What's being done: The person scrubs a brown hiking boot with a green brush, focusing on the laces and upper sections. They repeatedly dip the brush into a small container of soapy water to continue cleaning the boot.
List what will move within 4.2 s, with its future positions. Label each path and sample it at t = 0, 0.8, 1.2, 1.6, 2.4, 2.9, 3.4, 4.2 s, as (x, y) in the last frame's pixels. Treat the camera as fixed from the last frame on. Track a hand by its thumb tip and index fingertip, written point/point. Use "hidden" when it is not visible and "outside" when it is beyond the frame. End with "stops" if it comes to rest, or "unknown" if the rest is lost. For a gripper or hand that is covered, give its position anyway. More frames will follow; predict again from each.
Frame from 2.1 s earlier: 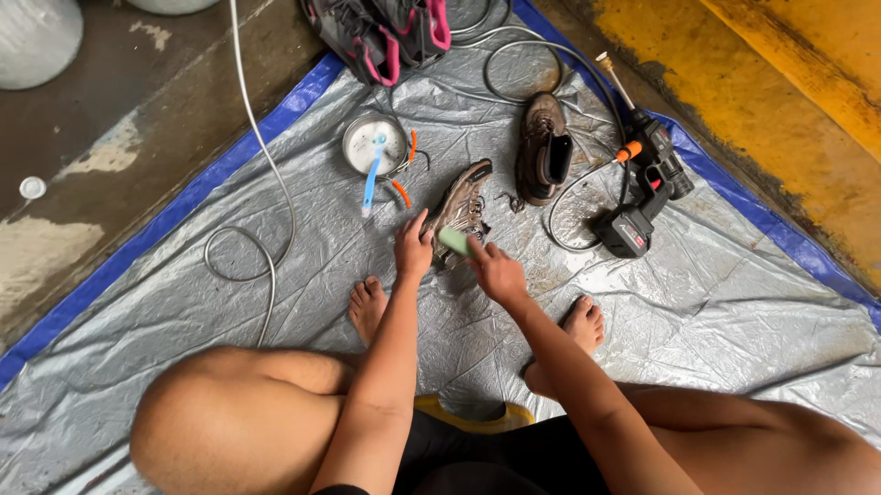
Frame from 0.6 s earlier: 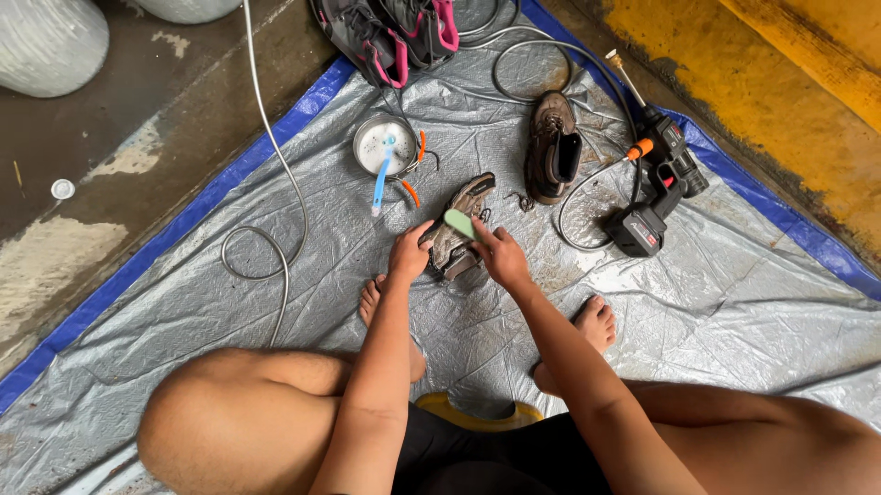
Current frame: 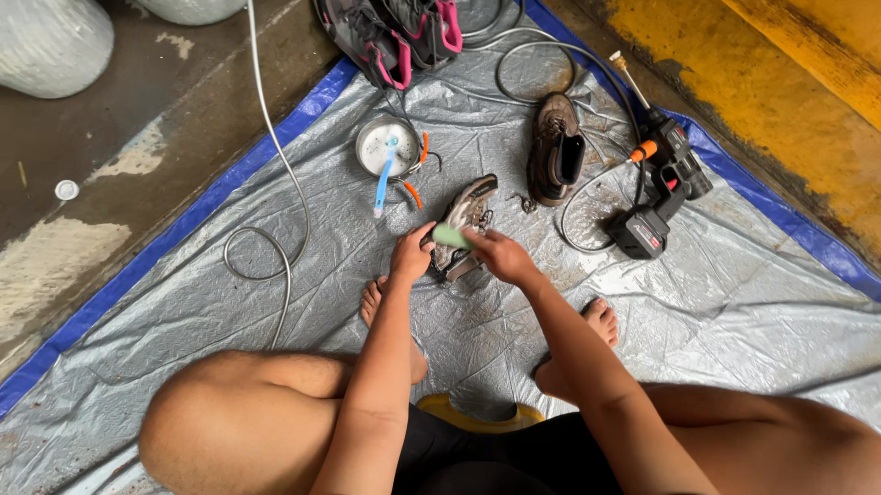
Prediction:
brown hiking boot: (461, 227) (462, 228) (461, 229) (460, 229) (463, 227) (466, 228) (463, 227) (454, 253)
green scrub brush: (453, 238) (449, 253) (478, 239) (474, 255) (494, 254) (474, 268) (472, 252) (468, 244)
left hand: (432, 243)/(437, 222) (428, 245)/(439, 221) (426, 249)/(441, 224) (435, 243)/(437, 225) (435, 241)/(437, 223) (451, 234)/(450, 199) (444, 233)/(448, 198) (434, 251)/(434, 214)
right hand: (471, 252)/(460, 230) (466, 265)/(455, 243) (481, 258)/(483, 233) (479, 266)/(481, 248) (495, 269)/(501, 252) (478, 282)/(480, 261) (476, 268)/(478, 246) (482, 253)/(479, 236)

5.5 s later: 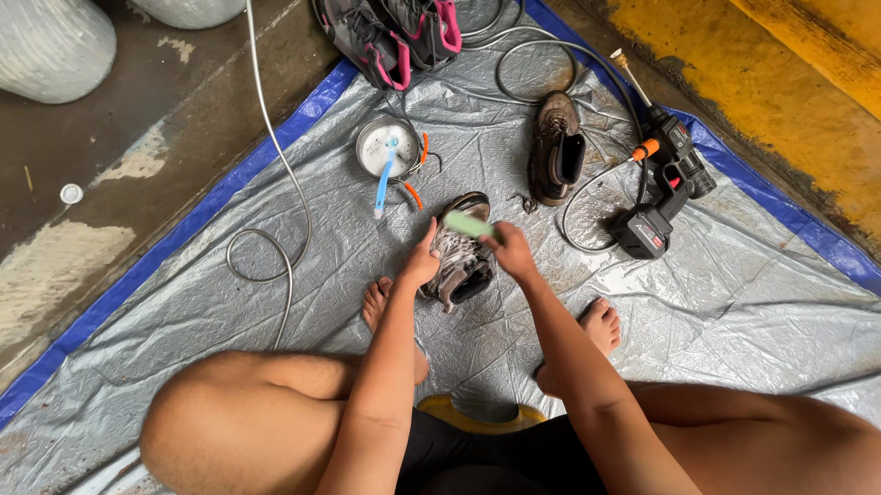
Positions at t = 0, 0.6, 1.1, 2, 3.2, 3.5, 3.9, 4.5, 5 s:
brown hiking boot: (458, 252) (460, 253) (462, 258) (461, 253) (461, 251) (461, 252) (461, 249) (467, 252) (452, 229)
green scrub brush: (469, 226) (461, 230) (476, 205) (463, 229) (470, 222) (468, 234) (482, 221) stops
left hand: (436, 256)/(437, 216) (436, 254)/(435, 219) (443, 260)/(443, 220) (437, 256)/(436, 220) (436, 255)/(436, 219) (433, 255)/(434, 221) (432, 251)/(434, 220) (490, 260)/(440, 227) (454, 249)/(465, 236)
right hand: (479, 237)/(482, 234) (470, 240)/(480, 239) (481, 213)/(487, 204) (479, 235)/(480, 222) (478, 236)/(478, 218) (476, 249)/(474, 228) (483, 240)/(488, 222) (490, 247)/(496, 229) (490, 237)/(498, 226)

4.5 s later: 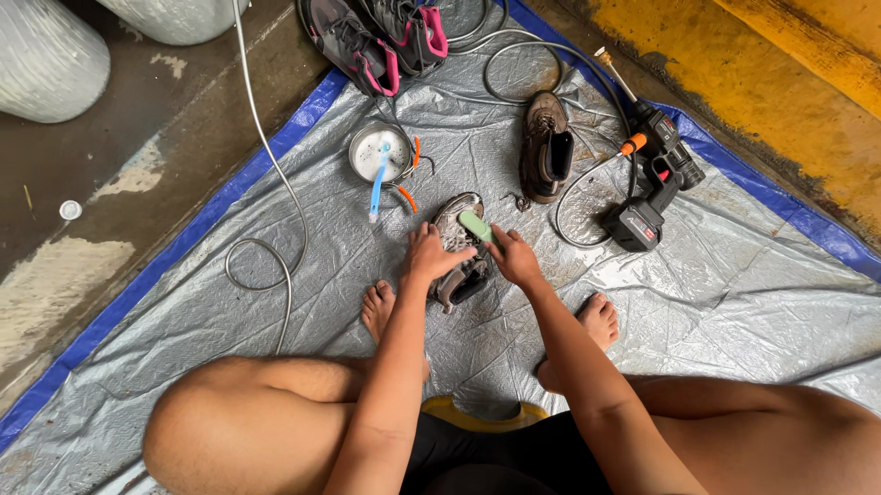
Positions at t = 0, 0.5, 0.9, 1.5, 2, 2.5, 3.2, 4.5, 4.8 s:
brown hiking boot: (460, 250) (445, 230) (441, 229) (443, 228) (463, 236) (466, 236) (461, 241) (450, 233) (449, 233)
green scrub brush: (476, 227) (480, 223) (466, 214) (466, 210) (496, 218) (500, 218) (489, 214) (467, 246) (479, 232)
left hand: (482, 256)/(433, 227) (448, 249)/(459, 236) (435, 243)/(443, 246) (433, 239)/(442, 234) (454, 245)/(470, 247) (459, 253)/(462, 243) (449, 240)/(424, 227) (431, 224)/(399, 206) (432, 227)/(400, 207)
right hand: (483, 245)/(489, 227) (483, 235)/(490, 224) (467, 228)/(471, 216) (472, 224)/(473, 210) (498, 232)/(501, 217) (503, 234)/(512, 221) (493, 232)/(500, 215) (480, 263)/(479, 242) (489, 249)/(491, 229)

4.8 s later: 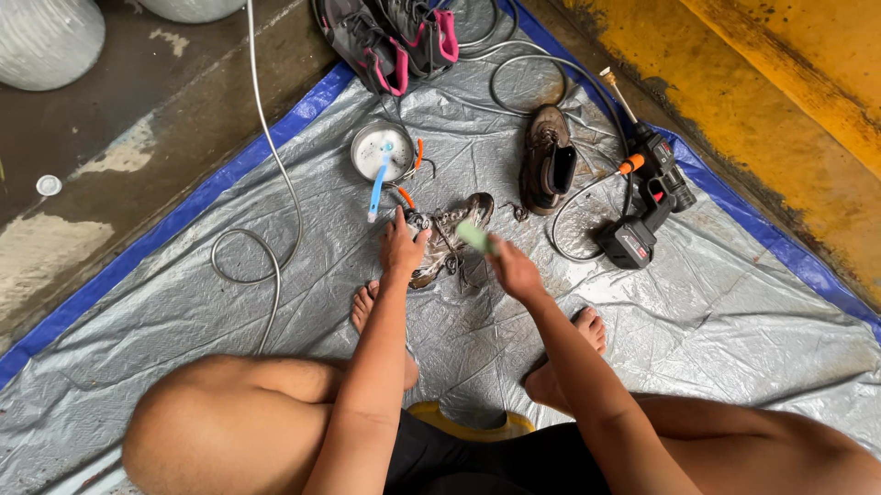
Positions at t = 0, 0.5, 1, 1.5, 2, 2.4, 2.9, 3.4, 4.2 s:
green scrub brush: (475, 238) (498, 216) (474, 240) (478, 236) (470, 224) (494, 237) (496, 231) (507, 220) (501, 226)
left hand: (428, 229)/(396, 206) (425, 229)/(408, 214) (423, 240)/(420, 215) (424, 239)/(422, 217) (424, 241)/(422, 219) (422, 240)/(424, 220) (426, 226)/(418, 194) (451, 256)/(419, 193) (452, 253)/(417, 195)
right hand: (483, 256)/(487, 236) (498, 237)/(507, 218) (481, 262)/(483, 239) (480, 259)/(488, 237) (471, 247)/(479, 226) (487, 257)/(494, 243) (495, 251)/(500, 232) (511, 237)/(516, 219) (507, 245)/(513, 222)

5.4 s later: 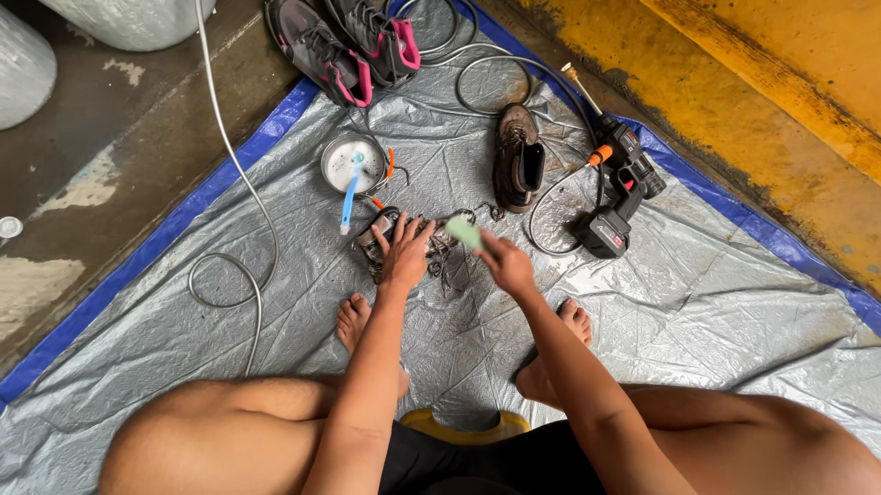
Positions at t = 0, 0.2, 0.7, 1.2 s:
brown hiking boot: (417, 243) (414, 242) (427, 260) (432, 267)
green scrub brush: (465, 234) (461, 237) (480, 248) (494, 247)
left hand: (424, 249)/(434, 223) (425, 248)/(436, 226) (443, 264)/(451, 239) (455, 265)/(459, 248)
right hand: (473, 250)/(476, 229) (469, 254)/(471, 233) (481, 264)/(488, 249) (490, 261)/(497, 254)

